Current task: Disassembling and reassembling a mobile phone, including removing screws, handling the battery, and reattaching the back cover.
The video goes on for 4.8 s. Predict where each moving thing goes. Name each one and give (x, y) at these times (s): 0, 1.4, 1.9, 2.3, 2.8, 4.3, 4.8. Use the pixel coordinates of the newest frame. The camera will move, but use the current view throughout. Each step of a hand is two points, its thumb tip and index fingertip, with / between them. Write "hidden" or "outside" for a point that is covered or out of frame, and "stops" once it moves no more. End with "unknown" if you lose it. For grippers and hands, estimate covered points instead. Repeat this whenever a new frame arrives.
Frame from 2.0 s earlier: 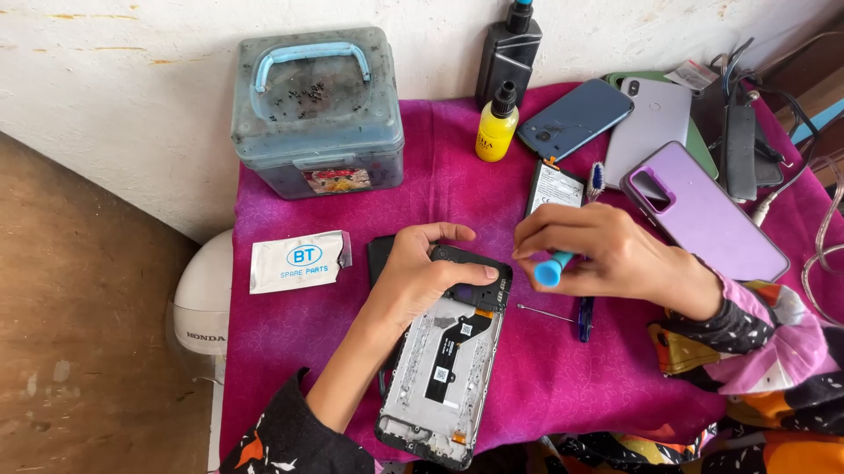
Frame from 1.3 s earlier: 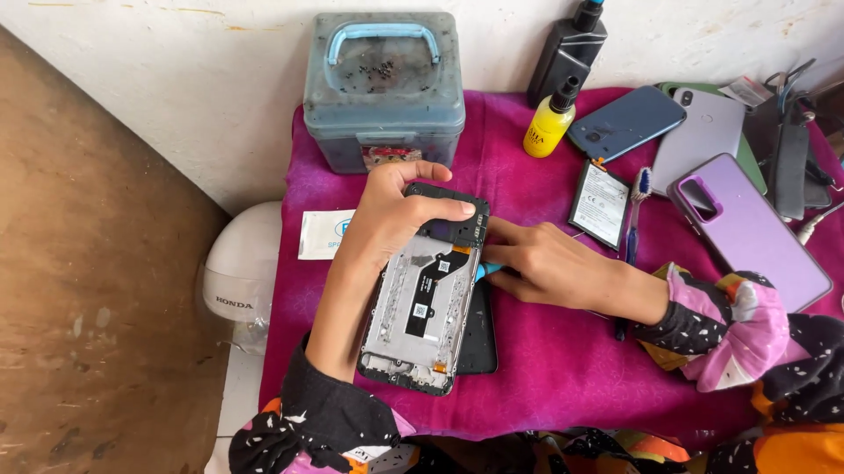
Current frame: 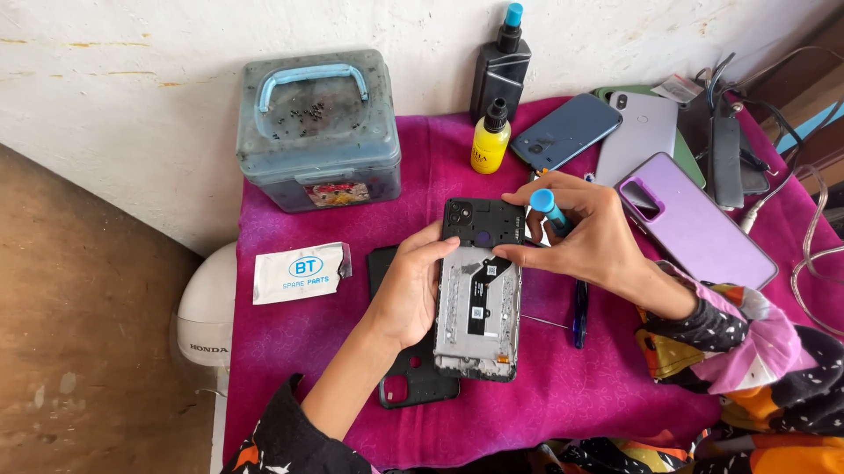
opened smartphone body: (479, 290) (440, 272) (444, 275) (455, 276) (458, 280) (474, 272) (479, 271)
blue-handled screwdriver: (550, 212) (546, 254) (503, 299) (537, 288) stops
black motherboard cover plate: (483, 222) (513, 254) (520, 259) stops
white-labelled phone battery: (538, 226) (538, 226) (538, 226) (549, 213) (548, 211) (479, 287) (484, 284)
left hand: (463, 237)/(473, 215) (415, 207)/(431, 191) (422, 205)/(435, 195) (425, 212)/(431, 202) (430, 214)/(450, 218) (449, 238)/(467, 201) (453, 228)/(465, 195)
right hand: (497, 250)/(511, 220) (528, 292)/(520, 251) (491, 311)/(484, 293) (556, 243)/(558, 187) (553, 261)/(546, 173) (497, 345)/(475, 264) (497, 345)/(484, 235)

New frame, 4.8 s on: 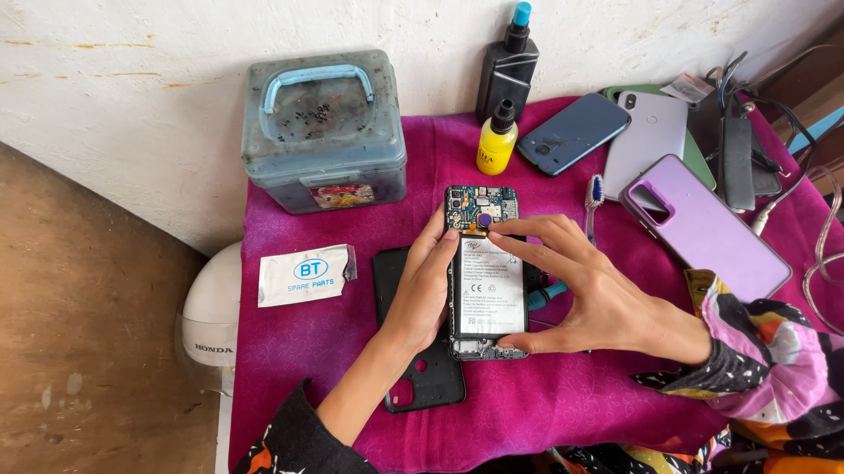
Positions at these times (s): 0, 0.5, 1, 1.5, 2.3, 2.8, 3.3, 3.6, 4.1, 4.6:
opened smartphone body: (485, 273) (486, 274) (498, 276) (493, 277) (488, 273) (463, 253) (468, 258) (465, 258) (511, 291) (515, 291)
white-labelled phone battery: (491, 286) (492, 283) (503, 264) (494, 273) (492, 282) (467, 262) (471, 268) (469, 269) (515, 307) (520, 311)
left hand: (459, 229)/(471, 195) (463, 230)/(477, 202) (463, 233)/(490, 233) (467, 235)/(489, 233) (487, 241)/(491, 226) (451, 220)/(458, 206) (456, 226)/(463, 212) (456, 227)/(463, 210) (505, 265)/(512, 225) (511, 277)/(513, 222)
right hand: (503, 347)/(491, 237) (504, 341)/(494, 242) (516, 317)/(518, 199) (512, 313)/(507, 202) (506, 278)/(503, 216) (521, 312)/(521, 313) (528, 327)/(526, 327) (526, 325)/(529, 325) (527, 267)/(515, 251) (530, 266)/(521, 236)

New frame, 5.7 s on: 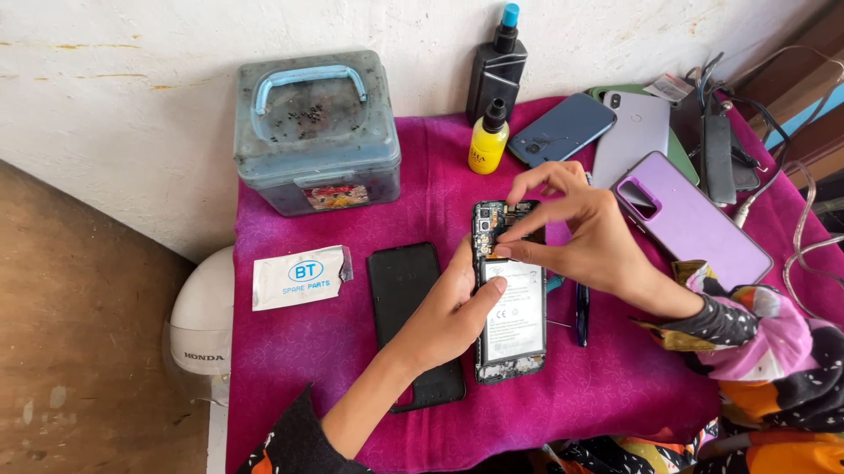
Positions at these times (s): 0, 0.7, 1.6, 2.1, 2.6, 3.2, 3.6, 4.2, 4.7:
white-labelled phone battery: (513, 311) (512, 318) (512, 319) (509, 315) (507, 316) (496, 320) (498, 317) (498, 321) (499, 324)
left hand: (507, 286)/(503, 223) (505, 290)/(515, 236) (507, 287)/(518, 234) (504, 281)/(515, 233) (506, 261)/(517, 236) (502, 251)/(504, 231) (510, 250)/(507, 241) (509, 252)/(504, 234) (512, 257)/(506, 237)
right hand: (497, 248)/(499, 237) (498, 262)/(484, 216) (491, 263)/(478, 212) (536, 239)/(541, 217) (531, 256)/(523, 239) (532, 260)/(527, 233) (522, 260)/(534, 231) (514, 261)/(537, 236) (517, 260)/(569, 232)

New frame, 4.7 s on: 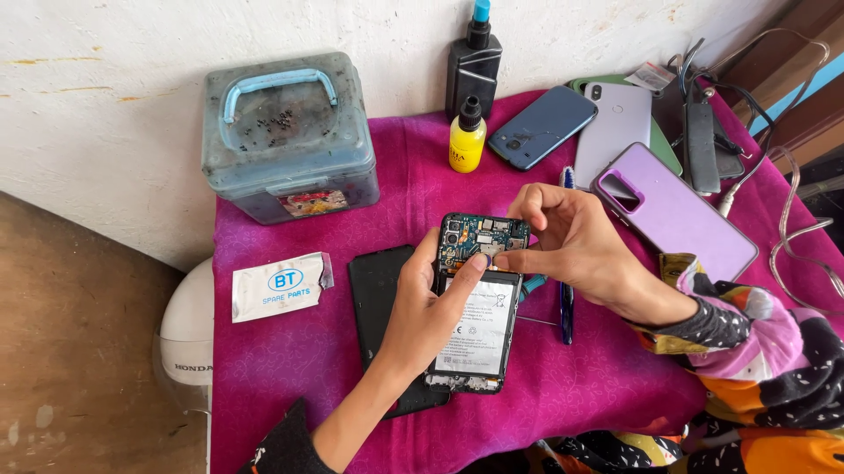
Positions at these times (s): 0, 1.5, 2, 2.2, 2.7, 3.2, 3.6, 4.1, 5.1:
right hand: (494, 261)/(544, 232) (494, 269)/(494, 223) (502, 264)/(493, 225) (499, 269)/(493, 226) (497, 269)/(503, 230) (495, 267)/(491, 228) (489, 273)/(486, 236) (488, 271)/(495, 246) (491, 278)/(486, 238)

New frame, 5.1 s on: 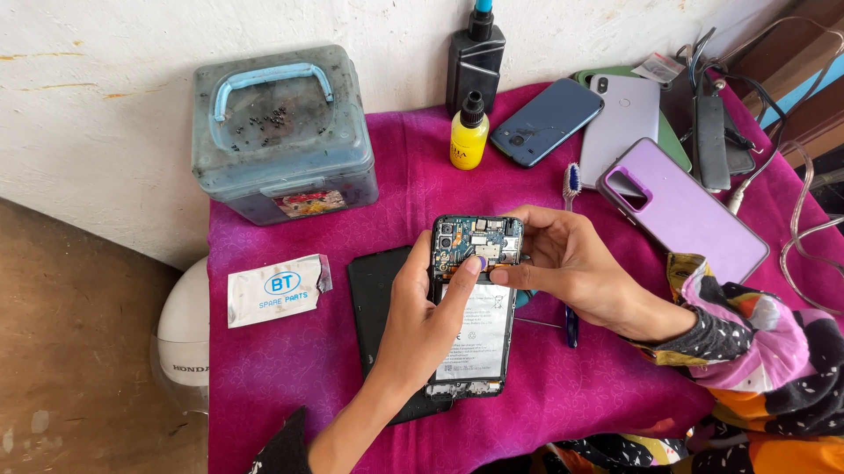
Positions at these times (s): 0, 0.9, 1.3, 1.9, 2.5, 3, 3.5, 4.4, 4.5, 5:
opened smartphone body: (472, 304) (468, 313) (469, 316) (471, 316) (475, 316) (472, 313) (452, 299) (442, 292) (443, 292) (453, 299)
black motherboard cover plate: hidden hidden hidden hidden hidden hidden (506, 270) (510, 248) (514, 237) (462, 224)
white-labelled phone battery: (473, 332) (468, 338) (469, 341) (470, 338) (473, 343) (472, 339) (455, 315) (445, 309) (446, 310) (454, 317)
left hand: (480, 257)/(473, 237) (471, 252)/(477, 241) (470, 257)/(478, 238) (472, 254)/(478, 237) (486, 269)/(485, 239) (480, 270)/(477, 238) (454, 246)/(455, 233) (445, 236)/(442, 230) (447, 236)/(445, 230) (460, 247)/(458, 236)
right hand: (491, 280)/(487, 238) (495, 260)/(491, 271) (504, 278)/(494, 282) (507, 276)/(492, 274) (516, 281)/(507, 286) (518, 276)/(501, 275) (490, 250)/(473, 237) (507, 265)/(490, 225) (520, 244)/(500, 214) (471, 221)/(465, 190)

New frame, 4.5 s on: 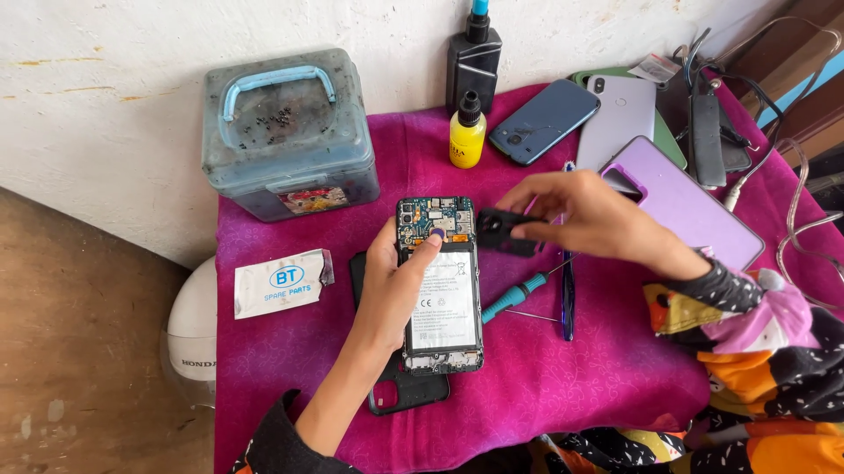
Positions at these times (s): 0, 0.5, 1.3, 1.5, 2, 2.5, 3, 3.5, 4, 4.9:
opened smartphone body: (440, 284) (450, 292) (456, 294) (457, 296) (457, 295) (459, 296) (455, 294) (460, 298) (461, 302) (462, 304)
black motherboard cover plate: (510, 232) (458, 218) (455, 229) (458, 229) (457, 229) (458, 228) (461, 227) (464, 231) (464, 236) (470, 238)
white-labelled phone battery: (443, 302) (451, 309) (459, 310) (460, 312) (458, 308) (461, 310) (455, 309) (460, 314) (462, 318) (463, 322)
left hand: (444, 230)/(442, 225) (456, 241)/(456, 231) (457, 250)/(459, 240) (457, 246)/(460, 238) (440, 245)/(448, 235) (438, 234)/(443, 219) (427, 228)/(445, 225) (441, 228)/(461, 225) (444, 233)/(466, 246) (464, 236)/(478, 242)
right hand: (516, 238)/(497, 210) (467, 215)/(462, 185) (470, 255)/(461, 217) (471, 259)/(461, 214) (467, 255)/(460, 211) (471, 253)/(464, 214) (475, 252)/(468, 214) (479, 257)/(469, 215) (478, 260)/(468, 219) (477, 240)/(480, 223)

